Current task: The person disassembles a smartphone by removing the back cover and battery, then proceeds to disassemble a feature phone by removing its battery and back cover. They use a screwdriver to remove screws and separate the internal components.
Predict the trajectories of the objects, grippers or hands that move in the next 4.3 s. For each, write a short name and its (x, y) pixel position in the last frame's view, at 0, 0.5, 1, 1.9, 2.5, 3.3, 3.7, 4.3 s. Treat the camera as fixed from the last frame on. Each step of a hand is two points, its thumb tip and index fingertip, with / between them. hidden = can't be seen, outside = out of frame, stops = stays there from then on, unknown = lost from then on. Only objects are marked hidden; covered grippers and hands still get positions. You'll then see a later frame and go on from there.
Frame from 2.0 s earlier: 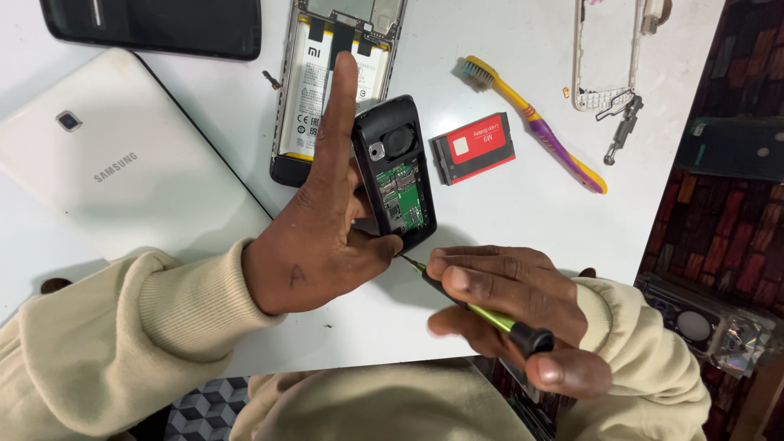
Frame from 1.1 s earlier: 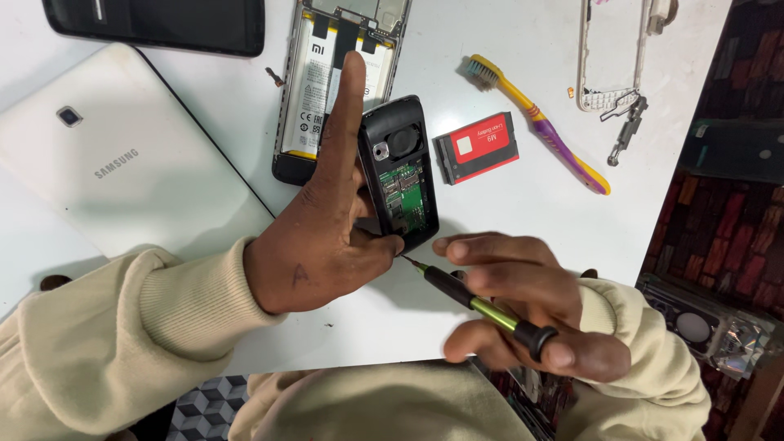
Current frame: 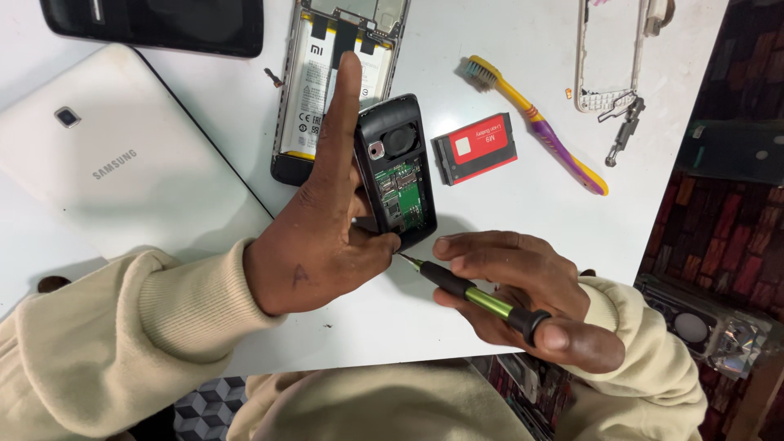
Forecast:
black feature phone: (397, 174) (398, 170) (396, 174) (403, 175) (403, 176) (420, 201) (413, 199) (420, 205)
green and black screwdriver: (475, 295) (489, 289) (617, 222) (638, 132) (625, 176) (581, 226) (521, 306) (583, 174)
left hand: (387, 239)/(339, 62) (389, 242)/(338, 62) (384, 239)/(339, 63) (384, 233)/(357, 66) (388, 236)/(360, 66) (375, 258)/(405, 93) (367, 258)/(402, 80) (408, 266)/(393, 102)
right hand: (433, 291)/(511, 307) (477, 299)/(538, 290) (581, 205)/(719, 228) (585, 145)/(702, 117) (581, 171)/(696, 159) (542, 226)/(705, 245) (513, 250)/(617, 240) (573, 199)/(691, 147)

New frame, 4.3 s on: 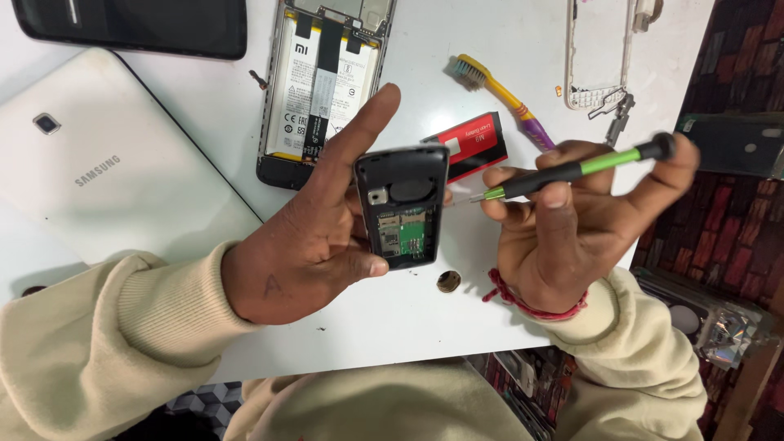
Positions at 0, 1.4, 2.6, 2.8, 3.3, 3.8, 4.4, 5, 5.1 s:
black feature phone: (403, 207) (396, 207) (369, 195) (366, 201) (373, 203) (374, 206) (385, 208) (390, 206) (394, 207)
green and black screwdriver: (567, 172) (589, 227) (462, 372) (503, 356) (526, 361) (445, 366) (476, 369) (465, 367) (462, 367)
left hand: (392, 268)/(374, 105) (401, 287)/(372, 93) (403, 286)/(348, 86) (406, 289)/(346, 87) (401, 296)/(360, 106) (414, 276)/(359, 124) (403, 278)/(362, 95) (394, 261)/(370, 102) (397, 263)/(375, 108)
right hand: (557, 197)/(672, 143) (559, 220)/(742, 224) (434, 371)/(474, 413) (477, 335)/(535, 346) (476, 350)/(511, 318) (428, 341)/(456, 363) (454, 352)/(496, 358) (451, 364)/(491, 371) (462, 348)/(494, 372)

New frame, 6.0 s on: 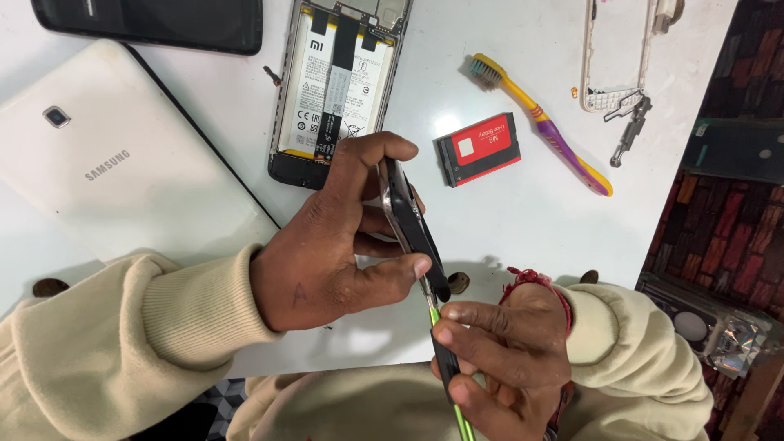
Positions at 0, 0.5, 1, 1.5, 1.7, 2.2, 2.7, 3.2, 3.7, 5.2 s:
black feature phone: (412, 228) (413, 230) (405, 238) (412, 240) (418, 242) (419, 242) (420, 237) (418, 238) (421, 242) (429, 240)
green and black screwdriver: (450, 372) (453, 372) (445, 375) (395, 374) (418, 367) (428, 363) (429, 361) (427, 361) (436, 362) (534, 372)
left hand: (419, 270)/(409, 150) (410, 279)/(419, 149) (391, 275)/(415, 164) (395, 275)/(420, 161) (416, 286)/(429, 165) (417, 286)/(426, 164) (418, 286)/(426, 157) (417, 284)/(426, 154) (419, 283)/(429, 159) (382, 266)/(438, 160)
right hand: (457, 343)/(473, 377) (449, 336)/(473, 359) (441, 331)/(467, 353) (410, 367)/(403, 389) (424, 361)/(422, 387) (440, 364)/(452, 367) (424, 312)/(438, 357) (437, 316)/(445, 362) (413, 325)/(446, 332) (476, 343)/(529, 326)

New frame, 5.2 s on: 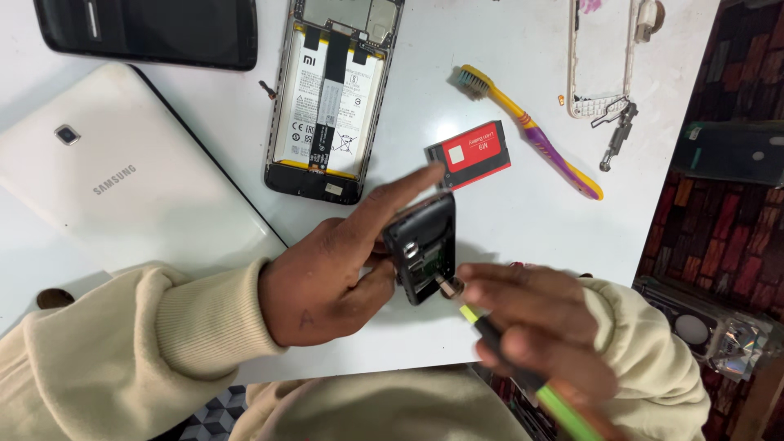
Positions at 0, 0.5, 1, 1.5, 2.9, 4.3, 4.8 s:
black feature phone: (423, 247) (433, 267) (433, 269) (433, 270) (422, 254) (422, 264) (422, 264)
green and black screwdriver: (527, 375) (609, 326) (535, 342) (538, 341) (525, 297) (557, 268) (557, 260)
left hand: (377, 273)/(430, 169) (383, 278)/(448, 203) (387, 282)/(449, 204) (385, 280)/(449, 203) (380, 262)/(431, 177) (378, 271)/(437, 185) (377, 272)/(436, 183)
right hand: (470, 348)/(520, 330) (573, 273)/(520, 263) (495, 305)/(564, 314) (488, 323)/(594, 338) (509, 308)/(558, 319) (528, 287)/(554, 240) (512, 278)/(605, 262)

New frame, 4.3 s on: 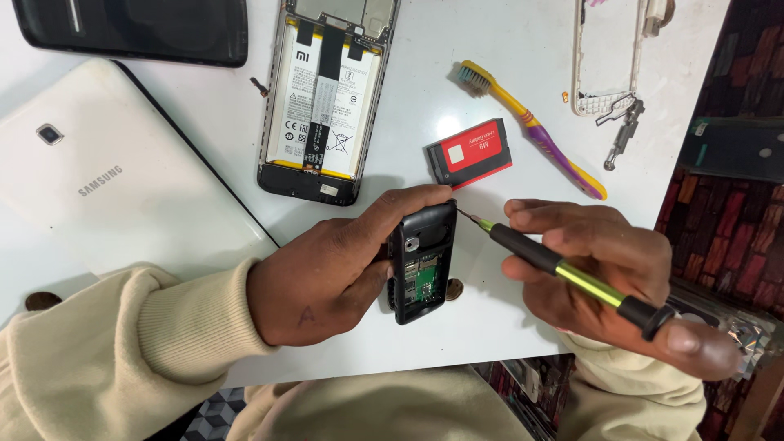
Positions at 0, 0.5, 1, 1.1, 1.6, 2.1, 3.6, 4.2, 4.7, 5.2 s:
green and black screwdriver: (561, 268) (563, 261) (573, 264) (572, 261) (552, 272) (548, 281) (499, 355) (502, 259) (609, 286) (615, 222)
right hand: (531, 287)/(559, 240) (515, 278)/(613, 265) (529, 288)/(622, 255) (530, 290)/(638, 287) (505, 274)/(631, 318) (515, 275)/(618, 310) (494, 361)/(518, 326) (531, 264)/(504, 243) (588, 283)/(604, 264) (604, 243)/(664, 188)

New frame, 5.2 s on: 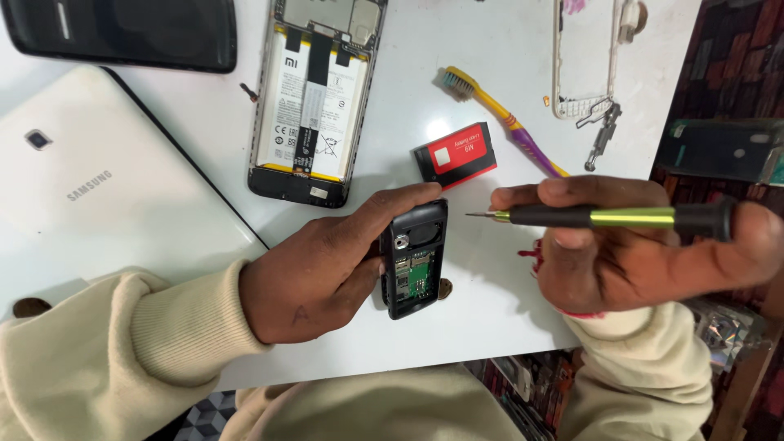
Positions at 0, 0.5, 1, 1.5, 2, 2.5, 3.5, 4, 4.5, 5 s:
green and black screwdriver: (597, 217) (549, 229) (533, 257) (520, 265) (533, 262) (535, 256) (544, 239) (539, 257) (527, 252) (531, 270)
left hand: (370, 266)/(433, 179) (371, 266)/(428, 183) (371, 268)/(428, 186) (373, 269)/(427, 189) (374, 271)/(428, 191) (374, 269)/(426, 188) (369, 272)/(426, 190) (369, 274)/(424, 189) (365, 273)/(419, 190) (369, 273)/(426, 190)
right hand: (588, 238)/(640, 182) (599, 256)/(572, 169) (523, 275)/(518, 223) (513, 274)/(513, 248) (511, 249)/(629, 302) (485, 260)/(613, 300) (522, 238)/(635, 253) (480, 268)/(625, 290) (472, 267)/(617, 301) (488, 290)/(545, 251)

